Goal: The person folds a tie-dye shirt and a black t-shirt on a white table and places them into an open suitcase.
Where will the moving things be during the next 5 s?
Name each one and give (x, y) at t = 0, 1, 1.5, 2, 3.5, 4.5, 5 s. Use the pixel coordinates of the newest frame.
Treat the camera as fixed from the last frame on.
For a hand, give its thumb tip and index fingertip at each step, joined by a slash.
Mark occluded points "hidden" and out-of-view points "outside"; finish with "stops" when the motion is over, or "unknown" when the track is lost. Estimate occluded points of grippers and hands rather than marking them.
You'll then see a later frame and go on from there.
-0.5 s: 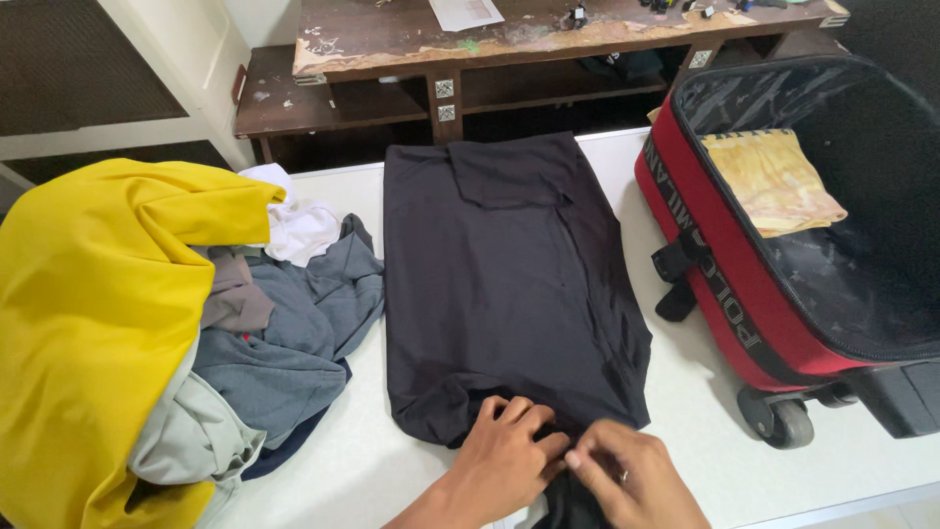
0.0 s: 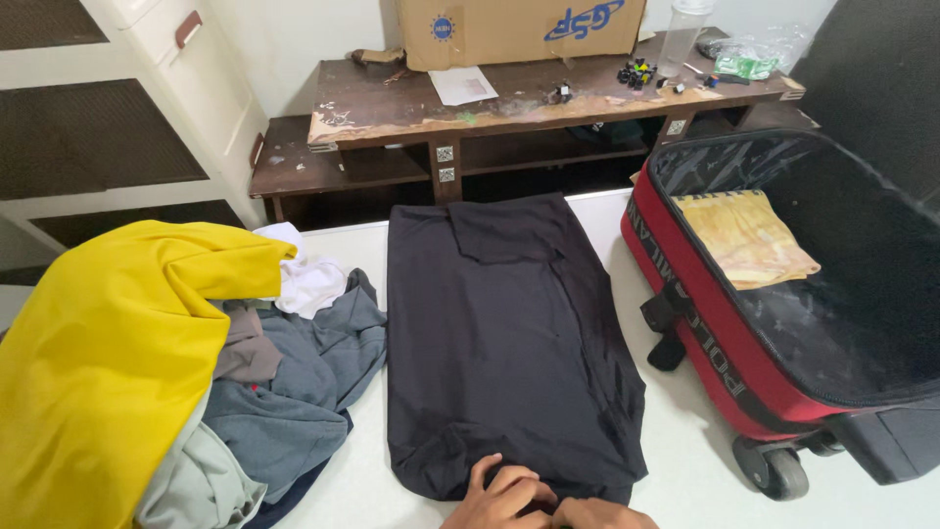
left hand: (544, 519)/(540, 522) (550, 491)/(554, 478) outside (487, 478)/(498, 454) (490, 410)/(476, 401) (482, 338)/(482, 335) (505, 378)/(504, 363)
right hand: (559, 510)/(569, 515) (581, 496)/(594, 466) outside (616, 477)/(612, 472) (548, 380)/(553, 387) (541, 333)/(534, 329) (540, 329)/(525, 319)

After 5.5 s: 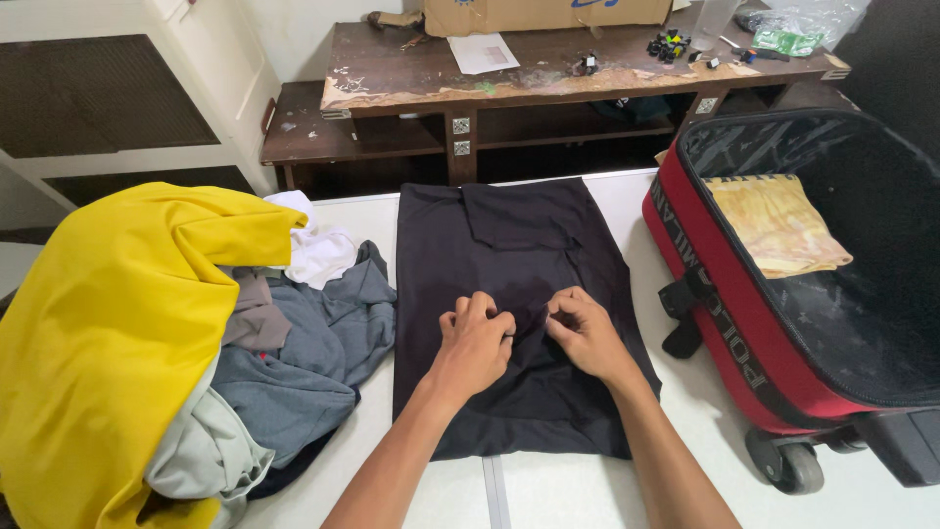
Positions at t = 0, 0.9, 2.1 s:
left hand: (508, 346)/(510, 335) (485, 367)/(460, 341) (469, 324)/(476, 324)
right hand: (550, 324)/(547, 315) (572, 328)/(584, 325) (539, 329)/(543, 315)

